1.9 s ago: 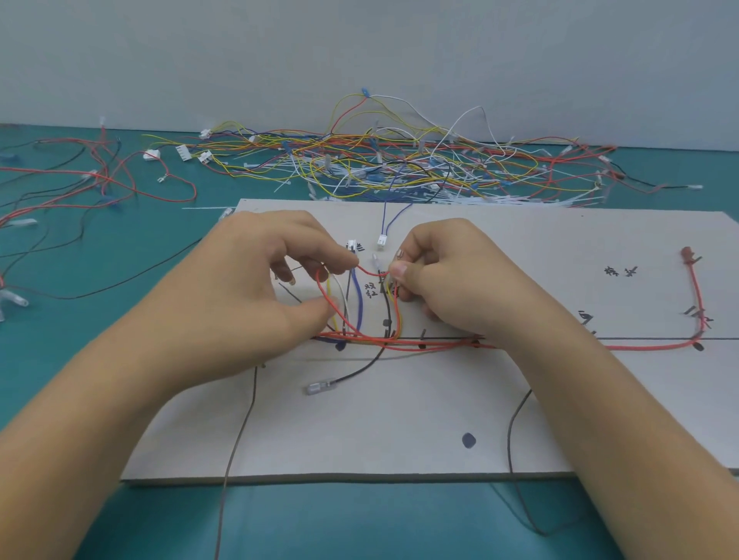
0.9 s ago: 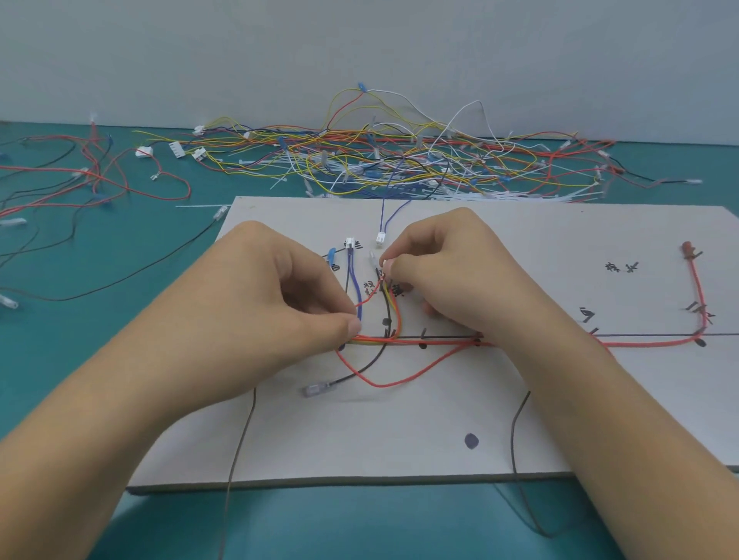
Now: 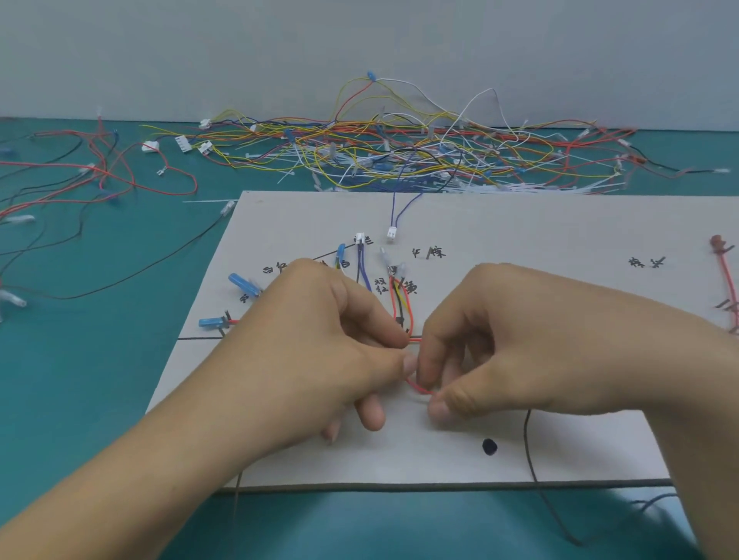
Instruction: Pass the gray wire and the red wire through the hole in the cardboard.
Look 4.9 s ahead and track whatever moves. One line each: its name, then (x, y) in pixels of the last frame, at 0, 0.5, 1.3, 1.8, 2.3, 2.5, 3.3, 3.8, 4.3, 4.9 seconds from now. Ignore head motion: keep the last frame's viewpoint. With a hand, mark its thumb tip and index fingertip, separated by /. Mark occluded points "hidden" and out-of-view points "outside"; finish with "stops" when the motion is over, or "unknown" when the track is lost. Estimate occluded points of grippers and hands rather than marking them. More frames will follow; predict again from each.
white cardboard wiring board: (485, 346) (485, 346) (485, 346) (485, 346) (485, 346) (485, 346) (519, 347) (394, 341) (347, 351) (361, 345)
joined red and gray wire with clear terminals: (427, 389) (457, 353) (517, 340) (556, 330) (592, 333) (592, 335) (592, 330) (429, 327) (516, 402) (535, 405)
left hand: (409, 353)/(401, 346) (428, 346)/(425, 352) (438, 333)/(444, 324) (463, 318)/(497, 310) (489, 322)/(495, 332) (490, 324)/(495, 332) (494, 329)/(486, 335) (326, 329)/(324, 335) (267, 333)/(267, 324) (388, 352)/(391, 351)
right hand: (420, 409)/(415, 383) (456, 339)/(475, 352) (528, 331)/(530, 330) (565, 327)/(578, 314) (605, 338)/(625, 329) (607, 340)/(612, 317) (605, 330)/(610, 329) (424, 321)/(440, 306) (440, 344)/(442, 345) (495, 359)/(503, 356)

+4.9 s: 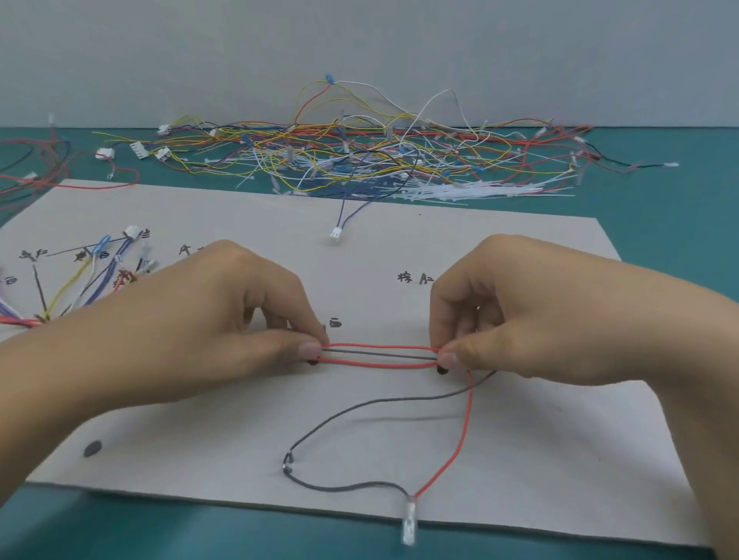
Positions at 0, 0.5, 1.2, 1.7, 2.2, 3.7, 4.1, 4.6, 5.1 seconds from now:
joined red and gray wire with clear terminals: (469, 398) (474, 420) (434, 415) hidden hidden (463, 336) (453, 311) (443, 319) (440, 322)
left hand: (324, 353)/(331, 352) (343, 361)/(348, 345) (439, 360)/(438, 350) unknown
right hand: (435, 356)/(441, 352) (455, 372)/(436, 354) (488, 394)/(473, 384) unknown

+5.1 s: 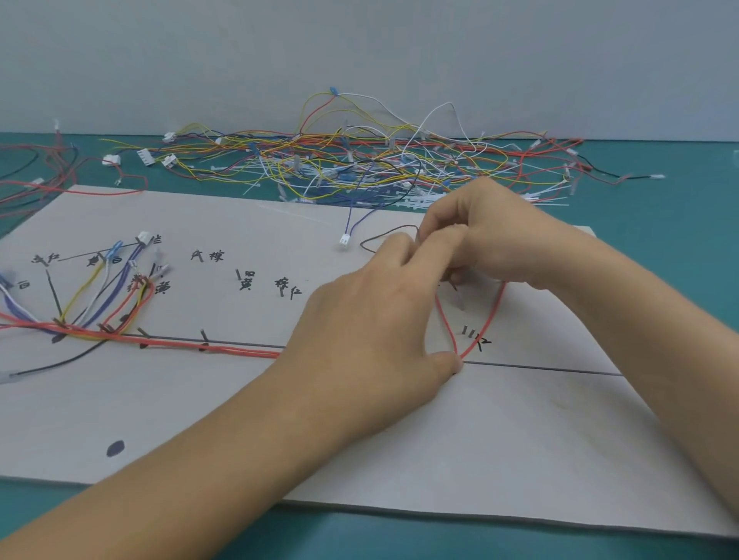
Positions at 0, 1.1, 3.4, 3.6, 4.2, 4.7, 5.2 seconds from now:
joined red and gray wire with clear terminals: (448, 326) (454, 329) (456, 330) (456, 330) (468, 362) stops
left hand: (460, 361)/(464, 232) (466, 360)/(447, 290) (413, 379)/(438, 295) (448, 344)/(446, 296) (457, 352)/(462, 356) (456, 351)/(451, 363) (458, 354)/(456, 364)
right hand: (440, 264)/(426, 261) (406, 254)/(412, 271) (469, 547)/(417, 484) (514, 541)/(458, 468) (611, 389)/(620, 378) (668, 389)/(666, 371) (672, 383)/(665, 380)

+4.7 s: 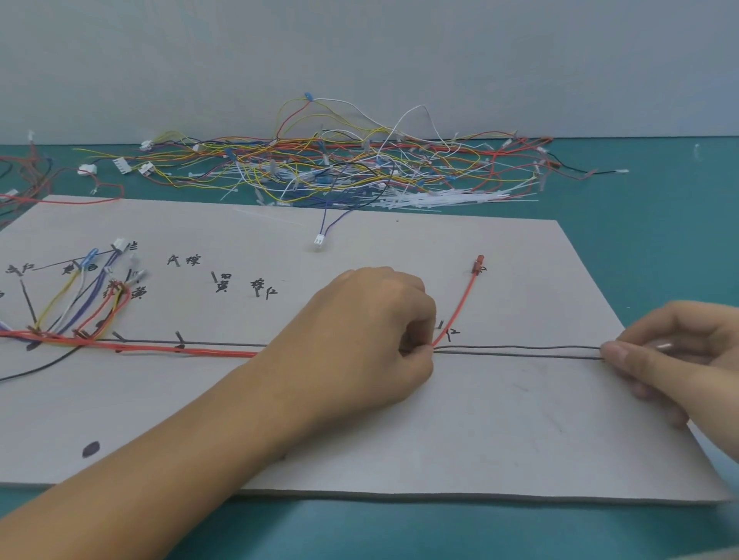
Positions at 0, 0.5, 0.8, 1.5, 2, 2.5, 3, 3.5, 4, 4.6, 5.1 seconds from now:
white cardboard wiring board: (309, 350) (309, 350) (309, 350) (309, 350) (308, 348) (302, 343) (305, 345) (332, 339) (434, 333) (377, 360) (377, 360)
joined red and gray wire with clear terminals: (439, 346) (437, 347) (426, 327) (426, 323) (405, 351) (401, 351) (399, 350) (424, 347) (577, 339) (567, 318) (567, 318)
left hand: (424, 341)/(419, 353) (426, 344)/(424, 353) (426, 345)/(428, 347) (379, 312)/(387, 310) (233, 357)/(240, 322) (181, 330)/(185, 304) (172, 337)/(172, 319) (204, 348)/(207, 340) (384, 325)/(383, 330) (155, 325)/(193, 305) (148, 366)/(170, 355)
right hand: (618, 366)/(621, 351) (624, 361)/(621, 360) (644, 371)/(631, 339) (541, 362)/(507, 326) (426, 342)/(426, 350) (427, 347)/(430, 357) (421, 345)/(427, 348) (450, 341)/(459, 352) (621, 334)/(609, 318) (488, 330)/(463, 295) (367, 337)/(357, 341)

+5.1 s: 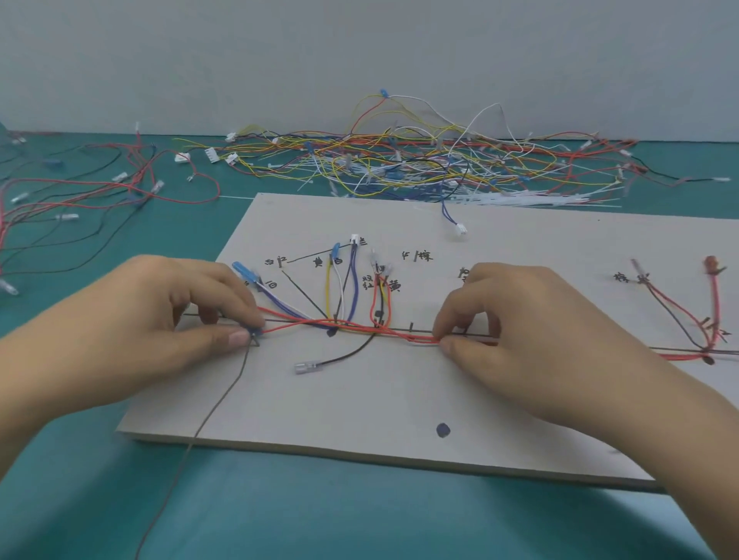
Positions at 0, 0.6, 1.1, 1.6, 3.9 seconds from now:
brown and red wire with blue terminal: (208, 418) (292, 418) (290, 414) (289, 410) (365, 362)
left hand: (251, 335)/(265, 329) (260, 348)/(262, 333) (266, 352)/(259, 338) (270, 350)/(256, 341) (293, 356)/(288, 346)
right hand: (448, 331)/(437, 334) (449, 337)/(445, 347) (416, 330)/(411, 319) (403, 316)/(369, 313) (401, 363)/(400, 363)

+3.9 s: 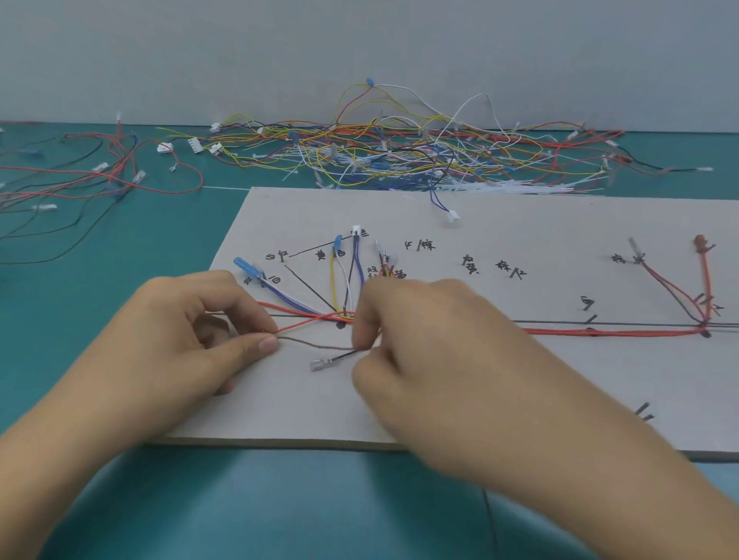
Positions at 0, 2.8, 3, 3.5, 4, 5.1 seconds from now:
brown and red wire with blue terminal: (341, 348) (415, 352) (403, 352) stops
left hand: (271, 344)/(266, 334) (279, 346)/(274, 320) (290, 355)/(277, 318) (360, 302)/(356, 296) (393, 310)/(374, 310) (341, 312)/(357, 305)
right hand: (377, 349)/(376, 349) (478, 359)/(469, 345) (431, 340)/(421, 330) (411, 310)/(398, 307) (410, 311)/(405, 312) (404, 304)/(406, 311)

